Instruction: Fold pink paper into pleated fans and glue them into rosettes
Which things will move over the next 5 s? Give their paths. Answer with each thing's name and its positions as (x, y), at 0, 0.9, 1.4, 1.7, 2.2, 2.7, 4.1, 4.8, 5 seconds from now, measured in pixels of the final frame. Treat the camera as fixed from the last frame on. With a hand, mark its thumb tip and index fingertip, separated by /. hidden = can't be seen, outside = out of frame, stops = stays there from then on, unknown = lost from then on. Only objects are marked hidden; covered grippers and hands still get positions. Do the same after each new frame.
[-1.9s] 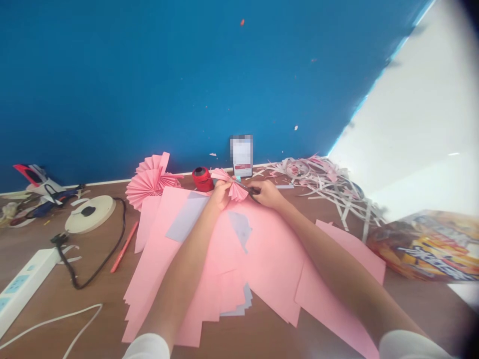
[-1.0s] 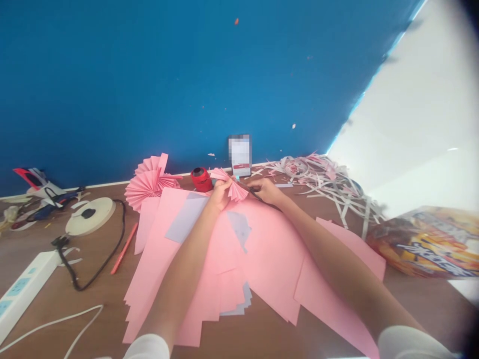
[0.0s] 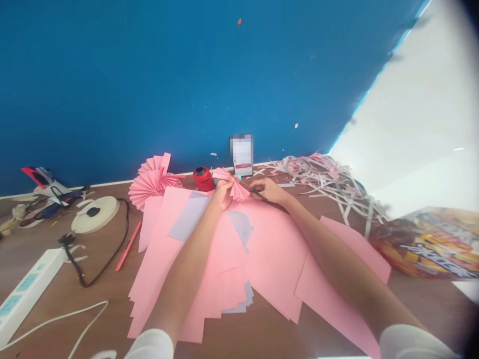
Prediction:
right hand: (251, 196)/(249, 193) (257, 193)/(247, 183) (256, 191)/(247, 186) (256, 191)/(247, 186) (252, 193)/(247, 191) (251, 194)/(249, 194) stops

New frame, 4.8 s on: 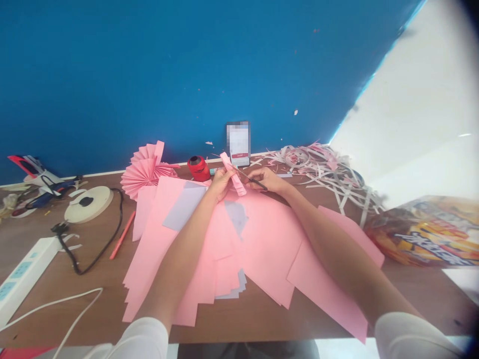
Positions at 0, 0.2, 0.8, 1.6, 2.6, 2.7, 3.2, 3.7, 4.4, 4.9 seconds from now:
small pleated pink paper fan: (234, 175) (233, 174) (234, 174) (237, 172) (234, 172) (232, 171) (231, 171) (235, 176) (242, 183) (241, 177)
black-handled scissors: (251, 181) (250, 180) (259, 170) (272, 170) (253, 187) (255, 188) (257, 192) stops
left hand: (238, 171)/(236, 170) (237, 171)/(236, 169) (238, 170)/(237, 168) (238, 169)/(239, 163) (234, 168)/(237, 162) (233, 167)/(235, 160) (232, 167)/(234, 158) unknown
right hand: (248, 186)/(247, 185) (247, 186)/(246, 185) (250, 176)/(250, 166) (267, 171)/(270, 165) (255, 186)/(259, 182) (257, 185)/(259, 181) (255, 191)/(247, 192) (269, 162)/(268, 164) (253, 160)/(251, 160) (272, 149)/(270, 155)

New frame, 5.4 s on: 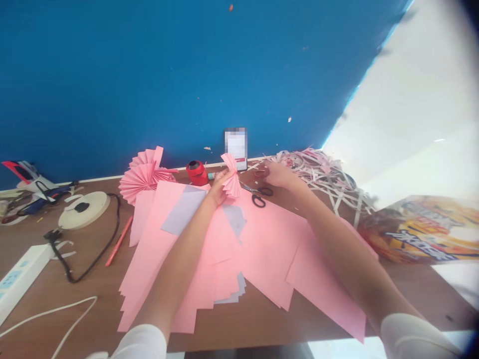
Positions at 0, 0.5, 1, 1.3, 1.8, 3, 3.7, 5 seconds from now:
left hand: (235, 171)/(235, 170) (237, 171)/(238, 167) (238, 172)/(237, 172) (228, 167)/(229, 167) (222, 164)/(221, 168) (233, 168)/(234, 165) (236, 169)/(235, 167) (238, 171)/(242, 171)
right hand: (262, 174)/(262, 172) (248, 167)/(248, 175) (241, 183)/(243, 181) (243, 178)/(244, 181) (250, 172)/(253, 177) (241, 182)/(246, 180) (237, 180)/(242, 182) (241, 175)/(241, 178)

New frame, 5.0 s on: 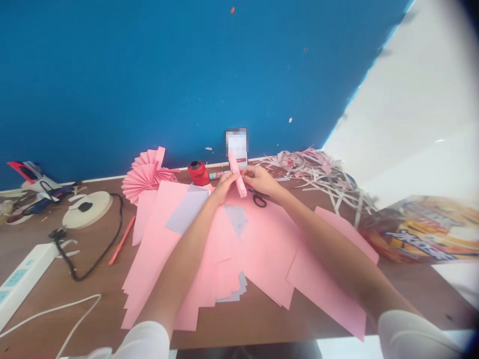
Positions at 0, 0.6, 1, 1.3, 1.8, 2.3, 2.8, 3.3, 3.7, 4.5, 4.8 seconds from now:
small pleated pink paper fan: (237, 174) (230, 173) (230, 177) (228, 177) (225, 176) (229, 175) (232, 179) (234, 176) (233, 179) (240, 176) (237, 177)
thin pale pink paper strip: hidden (283, 157) (254, 163) (247, 172) (283, 147) (261, 136) (245, 146) (300, 135) (259, 157) (265, 157) (257, 162)
left hand: (239, 172)/(243, 172) (240, 175)/(235, 171) (242, 175)/(234, 176) (241, 175)/(231, 176) (239, 173)/(231, 174) (241, 174)/(242, 167) (244, 177)/(243, 175) (244, 174)/(244, 164) stops
right hand: (242, 176)/(242, 179) (288, 161)/(288, 160) (260, 165)/(254, 166) (254, 173)/(247, 175) (283, 145)/(282, 150) (272, 135)/(272, 143) (255, 149)/(258, 153) (291, 135)/(298, 137) (251, 165)/(258, 156) (258, 165)/(263, 156) (250, 173)/(256, 162)

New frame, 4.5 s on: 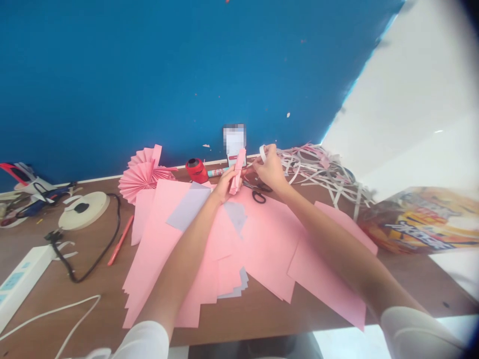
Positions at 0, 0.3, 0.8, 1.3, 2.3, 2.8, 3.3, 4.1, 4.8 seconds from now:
small pleated pink paper fan: (238, 173) (235, 174) (228, 169) (228, 172) (228, 174) (226, 174) (228, 173) (226, 171) (234, 171)
thin pale pink paper strip: (263, 153) (255, 158) (294, 137) (275, 137) (239, 169) (238, 170) (244, 163) (250, 150) (256, 161)
left hand: (240, 172)/(244, 163) (238, 174)/(245, 162) (231, 169)/(236, 159) (238, 172)/(234, 170) (238, 169)/(236, 163) (237, 169)/(234, 167) (238, 169)/(235, 171) (228, 163)/(231, 162) (236, 167)/(237, 169)
right hand: (256, 161)/(262, 152) (248, 169)/(254, 158) (286, 142)/(291, 138) (274, 138)/(276, 143) (241, 172)/(238, 177) (242, 172)/(240, 172) (248, 167)/(248, 163) (254, 155)/(249, 157) (248, 169)/(249, 162)

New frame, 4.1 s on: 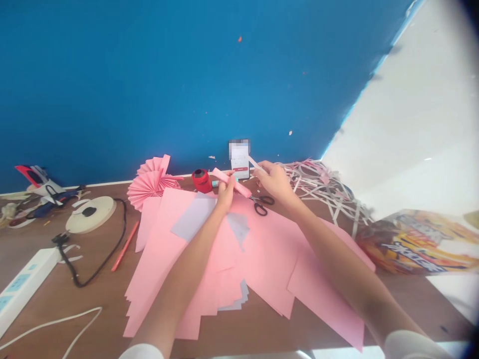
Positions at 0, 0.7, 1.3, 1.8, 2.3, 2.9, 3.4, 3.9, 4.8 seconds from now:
small pleated pink paper fan: (231, 182) (238, 182) (244, 179) (250, 181) (255, 181) (256, 179) (246, 184) stops
thin pale pink paper strip: (255, 165) (260, 174) (261, 170) (266, 172) (269, 171) (286, 146) (255, 182) stops
left hand: (233, 175)/(236, 173) (241, 179)/(241, 180) (236, 177)/(236, 179) (236, 178)/(236, 182) (241, 180)/(239, 181) (244, 183)/(245, 180) (248, 190)/(248, 180) (249, 190)/(250, 182) (251, 192)/(251, 182)
right hand: (258, 170)/(254, 170) (252, 182)/(253, 175) (261, 178)/(260, 174) (264, 178)/(264, 174) (267, 178)/(267, 172) (288, 150)/(288, 151) (255, 187)/(254, 192) stops

